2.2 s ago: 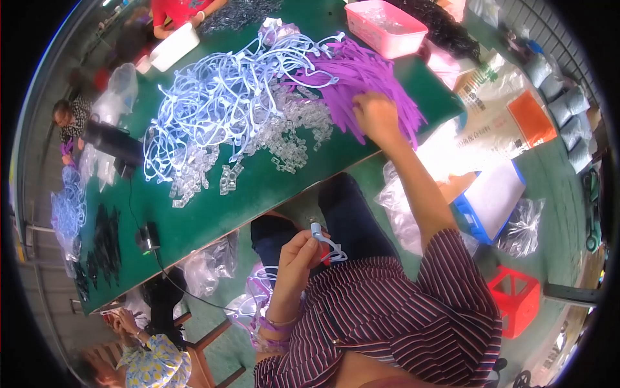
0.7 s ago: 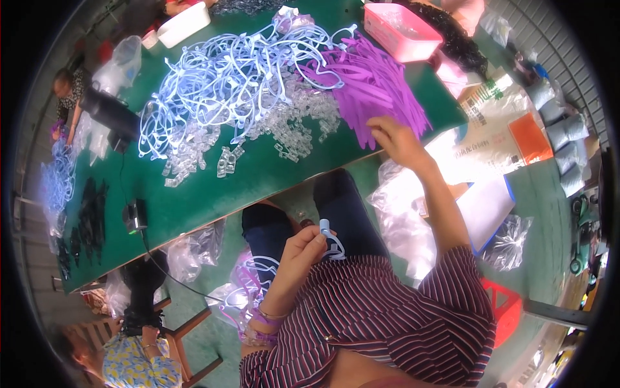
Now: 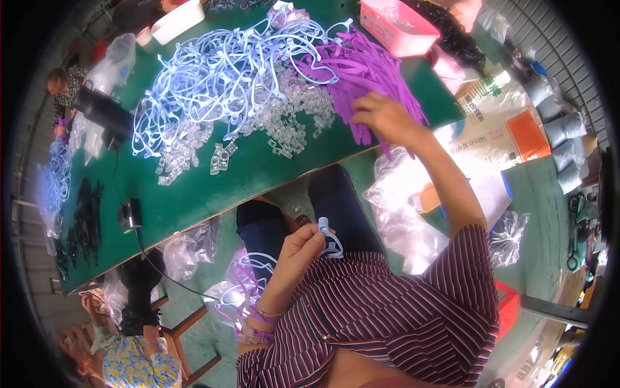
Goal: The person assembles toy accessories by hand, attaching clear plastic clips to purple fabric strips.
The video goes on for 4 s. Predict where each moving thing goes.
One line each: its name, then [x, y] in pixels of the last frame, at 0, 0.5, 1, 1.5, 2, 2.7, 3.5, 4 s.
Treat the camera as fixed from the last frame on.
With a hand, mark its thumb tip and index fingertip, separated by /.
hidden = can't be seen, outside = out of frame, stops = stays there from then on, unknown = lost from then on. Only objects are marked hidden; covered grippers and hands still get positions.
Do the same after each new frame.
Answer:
light blue goggle frame: [331, 242] [329, 245] [335, 246] [333, 246] [332, 246] [308, 227] [287, 241] [283, 243]
purple strap: hidden hidden hidden [383, 135] [416, 147] [330, 258] [339, 252] [338, 245]
left hand: [321, 233]/[332, 232] [318, 236]/[329, 235] [325, 236]/[336, 237] [322, 235]/[333, 236] [321, 237]/[331, 236] [308, 237]/[312, 223] [321, 245]/[323, 227] [321, 242]/[320, 227]
right hand: [370, 120]/[359, 115] [376, 107]/[373, 104] [382, 98]/[375, 93] [392, 162]/[398, 158] [430, 169]/[432, 154] [324, 238]/[320, 237] [333, 230]/[327, 233] [330, 229]/[324, 232]

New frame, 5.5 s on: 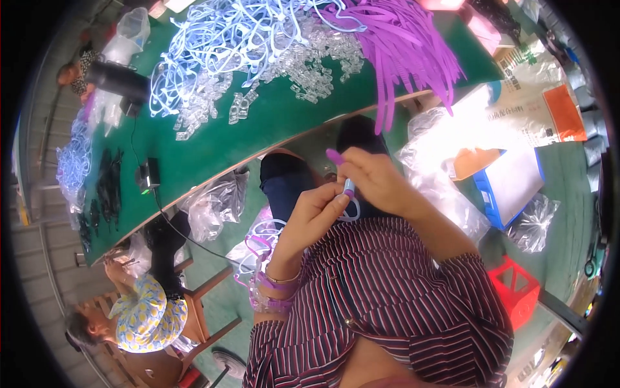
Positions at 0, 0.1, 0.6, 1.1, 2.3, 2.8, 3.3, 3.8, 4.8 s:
light blue goggle frame: [350, 204] [353, 209] [347, 200] [333, 169] [322, 171] [328, 175] [329, 178] [337, 186] [335, 185]
purple strap: [339, 161] [349, 146] [368, 156] [353, 145] [338, 158] [317, 151] [323, 157] [334, 149] [333, 165]
small clear plastic clip: hidden hidden hidden [290, 95] [322, 154] hidden hidden hidden hidden
clear plastic buckle: hidden hidden hidden hidden hidden [245, 100] [258, 105] [297, 154] [327, 167]
left hand: [341, 199]/[350, 199] [347, 202]/[355, 203] [348, 184]/[344, 184] [285, 98]/[288, 89] [317, 150]/[320, 154] [251, 110]/[242, 103] [255, 115]/[251, 110] [280, 148]/[296, 147] [319, 167]/[321, 164]
right hand: [355, 154]/[352, 161] [350, 143]/[355, 143] [364, 134]/[359, 143] [356, 148]/[352, 156] [322, 163]/[327, 147] [326, 157]/[329, 148] [332, 164]/[333, 156] [345, 160]/[341, 148] [337, 168]/[338, 161]

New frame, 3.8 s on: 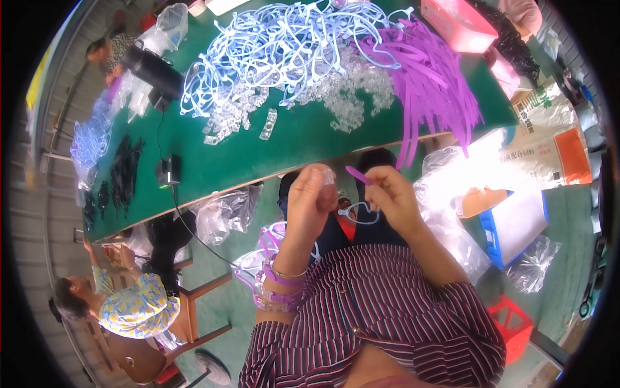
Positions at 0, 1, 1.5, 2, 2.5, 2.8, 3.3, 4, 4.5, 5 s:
light blue goggle frame: [358, 212] [358, 211] [354, 216] [349, 221] [351, 216] [351, 213] [353, 208] hidden hidden [351, 218]
purple strap: [360, 178] [358, 192] [346, 198] [345, 209] [355, 203] [354, 206] [361, 218] [359, 212] [363, 204] [366, 204]
clear plastic buckle: [327, 178] [352, 193] [344, 201] [341, 211] [349, 206] [349, 208] [348, 212] [347, 216] [346, 208] [346, 207]
left hand: [313, 169]/[327, 171] [345, 192]/[347, 190] [339, 197]/[344, 197] [335, 204]/[337, 207] [345, 204]/[352, 207] [353, 209]/[352, 212] [350, 215]/[354, 225] [343, 212]/[349, 222] [337, 206]/[345, 210] [337, 205]/[344, 205]
right hand: [369, 189]/[367, 178] [361, 196]/[364, 189] [354, 207]/[353, 193] [353, 213]/[351, 201] [357, 205]/[360, 191] [361, 203]/[365, 206] [370, 205]/[369, 220] [351, 224]/[354, 206] [358, 215]/[359, 197] [359, 213]/[358, 196]

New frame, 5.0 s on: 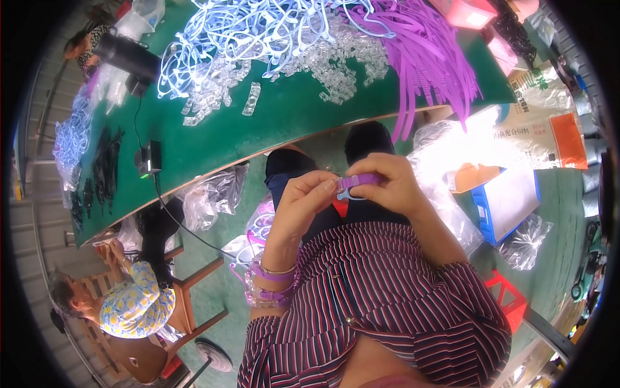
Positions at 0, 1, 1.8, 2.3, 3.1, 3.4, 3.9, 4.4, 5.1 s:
light blue goggle frame: [346, 197] [345, 178] [350, 190] [352, 182] [331, 180] [329, 179] [331, 180] [364, 214] [362, 213]
purple strap: [361, 180] hidden [342, 213] [328, 200] [307, 179] [304, 180] [303, 181] hidden hidden
purple strap: [402, 113] [402, 113] [402, 113] [387, 144] [367, 209] [370, 208] [373, 207] [360, 221] [380, 170]
clear plastic buckle: hidden [316, 170] [318, 181] [319, 184] [326, 199] [330, 201] [340, 202] [338, 209] [332, 209]
left hand: [330, 183]/[338, 182] [331, 167]/[334, 163] [337, 180]/[336, 155] [336, 176]/[342, 161] [347, 189]/[352, 173] [349, 190]/[353, 175] [353, 191]/[355, 179] [359, 210]/[361, 209] [353, 211]/[359, 211]
right hand: [355, 191]/[353, 172] [325, 248]/[340, 230] [403, 132]/[395, 112] [399, 159]/[397, 144] [359, 189]/[355, 189] [361, 186]/[357, 190] [364, 182]/[361, 183] [374, 199]/[370, 200] [396, 142]/[384, 148]

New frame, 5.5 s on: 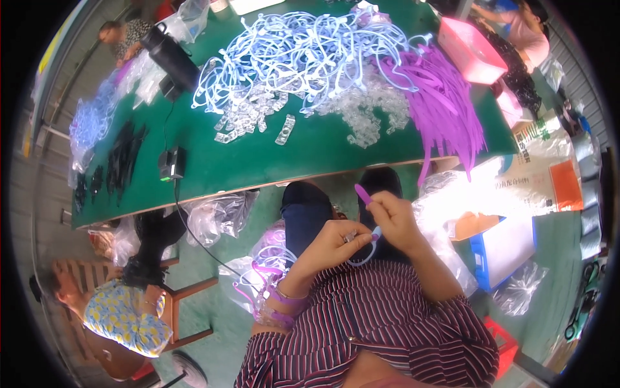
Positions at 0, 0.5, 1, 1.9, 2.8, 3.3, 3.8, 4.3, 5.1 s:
light blue goggle frame: [366, 249] [358, 208] [350, 211] [355, 201] [376, 225] [370, 217] [368, 216] [356, 232] [371, 231]
purple strap: [368, 202] [403, 174] [390, 181] [382, 188] [378, 197] [375, 197] [372, 197] [380, 216] [364, 198]
clear plastic buckle: [350, 237] [339, 179] [342, 170] [346, 155] [354, 203] [351, 204] [339, 198] [346, 204] [358, 202]
small clear plastic clip: hidden hidden hidden [360, 149] [372, 186] [368, 186] [368, 193] hidden hidden
left hand: [370, 238]/[371, 236] [351, 172]/[352, 163] [348, 145]/[344, 136] [356, 153]/[353, 148] [364, 191]/[367, 183] [362, 190]/[364, 183] [361, 197]/[360, 188] [360, 202]/[360, 207] [354, 207]/[360, 203]
right hand: [376, 200]/[375, 202] [409, 175]/[402, 179] [396, 182]/[390, 185] [389, 191]/[386, 192] [387, 199]/[387, 206] [385, 198]/[383, 205] [381, 200]/[379, 202] [371, 213]/[378, 207] [378, 206]/[373, 196]

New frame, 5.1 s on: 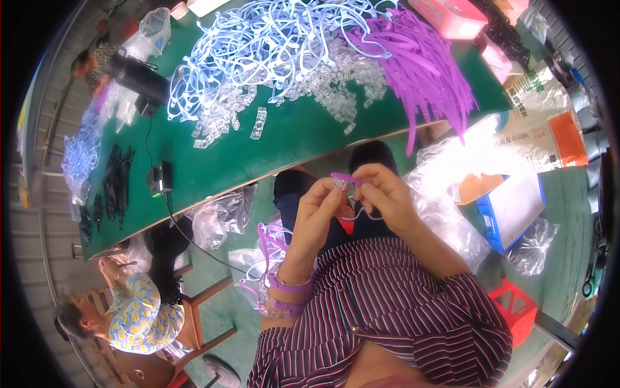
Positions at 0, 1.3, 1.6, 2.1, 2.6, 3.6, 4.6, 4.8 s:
light blue goggle frame: [360, 213] [348, 214] [348, 221] [352, 224] [351, 223] [341, 194] [349, 230] hidden
purple strap: hidden hidden hidden [336, 228] [334, 225] [345, 197] hidden hidden
purple strap: [347, 179] [349, 194] [350, 197] [339, 202] [345, 204] [349, 213] [351, 210] [357, 210]
clear plastic buckle: [341, 185] [344, 196] [342, 198] [335, 206] [341, 206] hidden [338, 219] [339, 220]
left hand: [338, 191]/[344, 185] [339, 194]/[341, 193] [338, 197]/[340, 194] [329, 201]/[329, 202] [335, 203]/[337, 205] [334, 209]/[346, 219] [332, 211]/[345, 211] [330, 208]/[346, 205]
right hand: [364, 186]/[357, 176] [354, 195]/[359, 194] [359, 198]/[361, 198] [348, 205]/[345, 196] [351, 205]/[346, 197] [358, 208]/[359, 218] [350, 221]/[345, 203] [356, 221]/[349, 204]

